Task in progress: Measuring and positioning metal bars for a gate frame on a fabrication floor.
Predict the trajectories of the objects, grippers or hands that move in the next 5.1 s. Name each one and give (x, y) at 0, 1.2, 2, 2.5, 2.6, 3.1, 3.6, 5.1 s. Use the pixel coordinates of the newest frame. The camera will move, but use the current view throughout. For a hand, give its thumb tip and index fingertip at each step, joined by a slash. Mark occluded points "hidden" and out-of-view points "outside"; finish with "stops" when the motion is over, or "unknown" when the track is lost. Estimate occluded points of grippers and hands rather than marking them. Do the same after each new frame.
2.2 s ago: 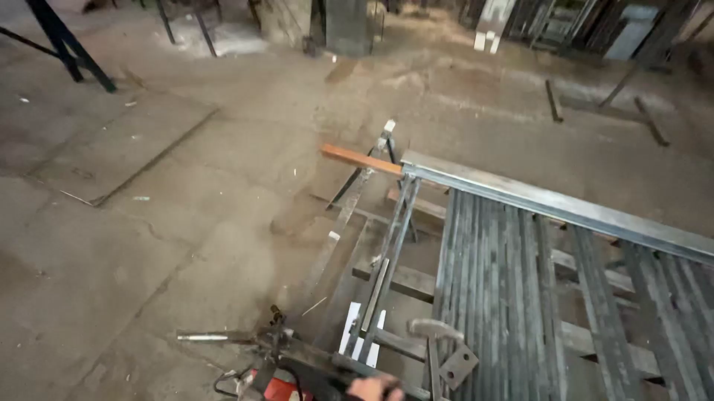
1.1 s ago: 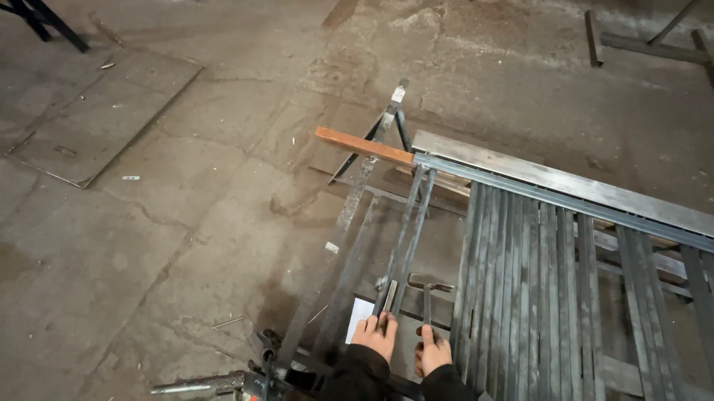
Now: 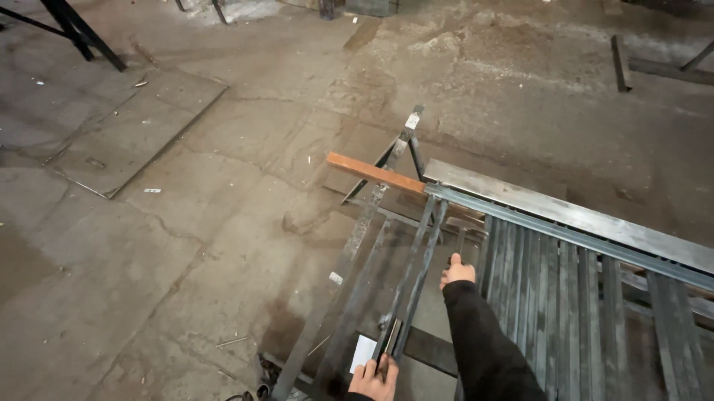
steel hammer: (461, 241) (465, 232) (462, 236) outside outside outside outside outside
right hand: (455, 252)/(450, 263) (459, 242)/(455, 254) (459, 250)/(454, 261) outside outside outside outside outside

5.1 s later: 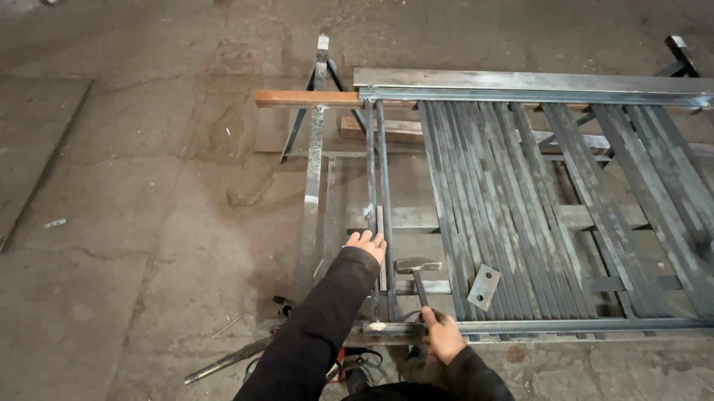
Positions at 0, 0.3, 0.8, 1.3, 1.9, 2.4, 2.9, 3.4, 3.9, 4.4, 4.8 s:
steel hammer: (419, 285) (419, 278) (416, 260) (412, 253) (413, 260) (414, 260) (422, 272) (424, 287) (422, 290) stops
left hand: (381, 251)/(380, 247) (378, 252)/(381, 245) (380, 248)/(379, 242) (379, 251)/(380, 244) (378, 252)/(380, 244) (378, 252)/(379, 245) (360, 259)/(367, 244) (352, 277)/(350, 267) (385, 270)/(363, 250) stops
right hand: (427, 309)/(420, 321) (424, 301)/(418, 312) (415, 285)/(420, 291) (413, 277)/(421, 282) (417, 286)/(423, 288) (417, 288)/(424, 291) (425, 300)/(429, 306) (431, 312)/(425, 325) (430, 315)/(426, 328) stops

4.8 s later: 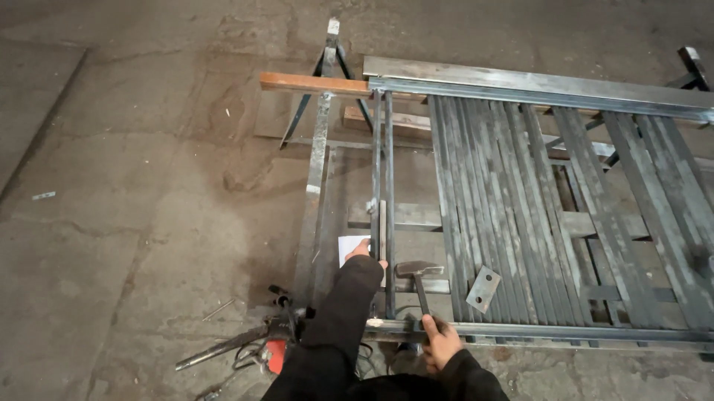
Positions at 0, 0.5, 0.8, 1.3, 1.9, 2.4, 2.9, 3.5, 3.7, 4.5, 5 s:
steel hammer: (421, 291) (422, 291) (423, 290) (426, 286) (426, 284) (422, 280) (424, 298) (420, 310) (421, 310) (432, 292) (410, 231)
left hand: (386, 263)/(370, 240) (387, 262)/(371, 240) (384, 261)/(369, 241) (383, 259)/(365, 241) (378, 250)/(381, 228) (378, 242)/(383, 226) (380, 241)/(387, 217) (381, 240)/(387, 222) (381, 241)/(387, 223) (384, 241)/(387, 230) (382, 237)/(383, 229)
right hand: (426, 316)/(422, 326) (428, 314)/(423, 327) (430, 316)/(425, 326) (432, 312)/(424, 323) (433, 310)/(425, 323) (428, 307)/(419, 318) (431, 327)/(425, 338) (426, 342)/(418, 351) (426, 340)/(417, 349) (433, 318)/(426, 326) (410, 246)/(403, 255)

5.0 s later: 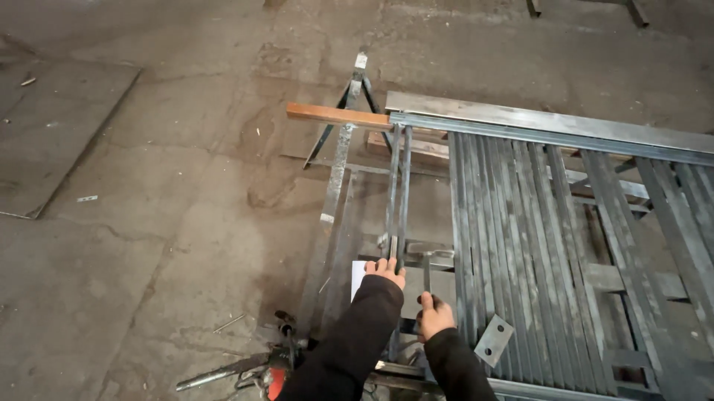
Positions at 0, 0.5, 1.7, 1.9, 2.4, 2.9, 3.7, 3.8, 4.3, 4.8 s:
steel hammer: (427, 273) (427, 276) (518, 284) (516, 284) (516, 293) stops
right hand: (426, 292)/(418, 300) (428, 301)/(420, 310) (523, 318)/(539, 312) (516, 323)/(533, 316) (517, 345)/(529, 346) (423, 392)/(432, 369) (395, 387)/(401, 362) (395, 388)/(401, 363) (395, 389)/(402, 363) (484, 331)/(503, 328)

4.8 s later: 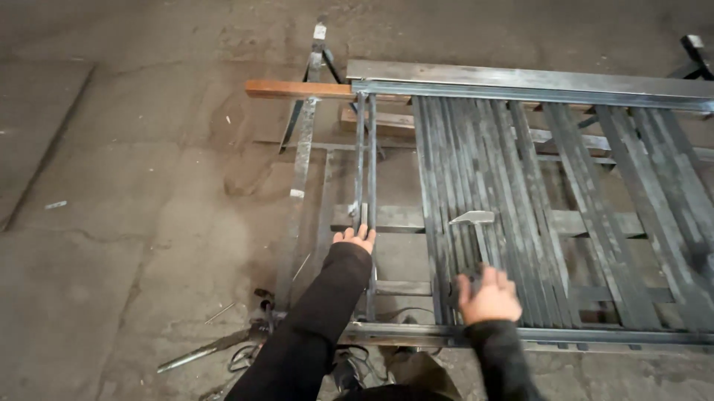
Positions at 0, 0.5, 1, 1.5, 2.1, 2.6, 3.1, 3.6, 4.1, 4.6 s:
steel hammer: (482, 243) (487, 235) (407, 382) (401, 371) (397, 364) (400, 366) (402, 360) stops
right hand: (450, 282)/(468, 277) (491, 261)/(510, 262) (457, 388)/(453, 376) (435, 386)/(437, 370) (434, 379)/(435, 364) (436, 375)/(437, 359) stops

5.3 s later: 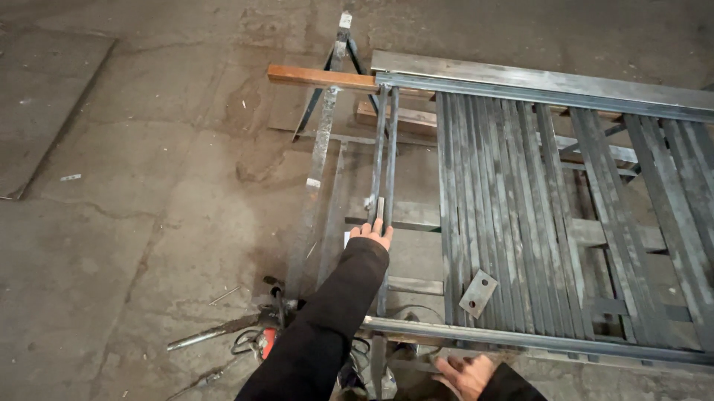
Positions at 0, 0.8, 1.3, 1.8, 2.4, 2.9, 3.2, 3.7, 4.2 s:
steel hammer: (404, 364) (404, 361) (412, 390) (398, 380) (394, 363) (390, 366) (390, 365) (393, 368) (389, 362)
right hand: (439, 378)/(441, 362) (440, 380)/(439, 363) outside/(448, 394) (429, 387)/(433, 370) (422, 364)/(427, 357) (416, 366)/(424, 362) (414, 364)/(422, 362) (407, 352)/(415, 350) (410, 347)/(416, 343)

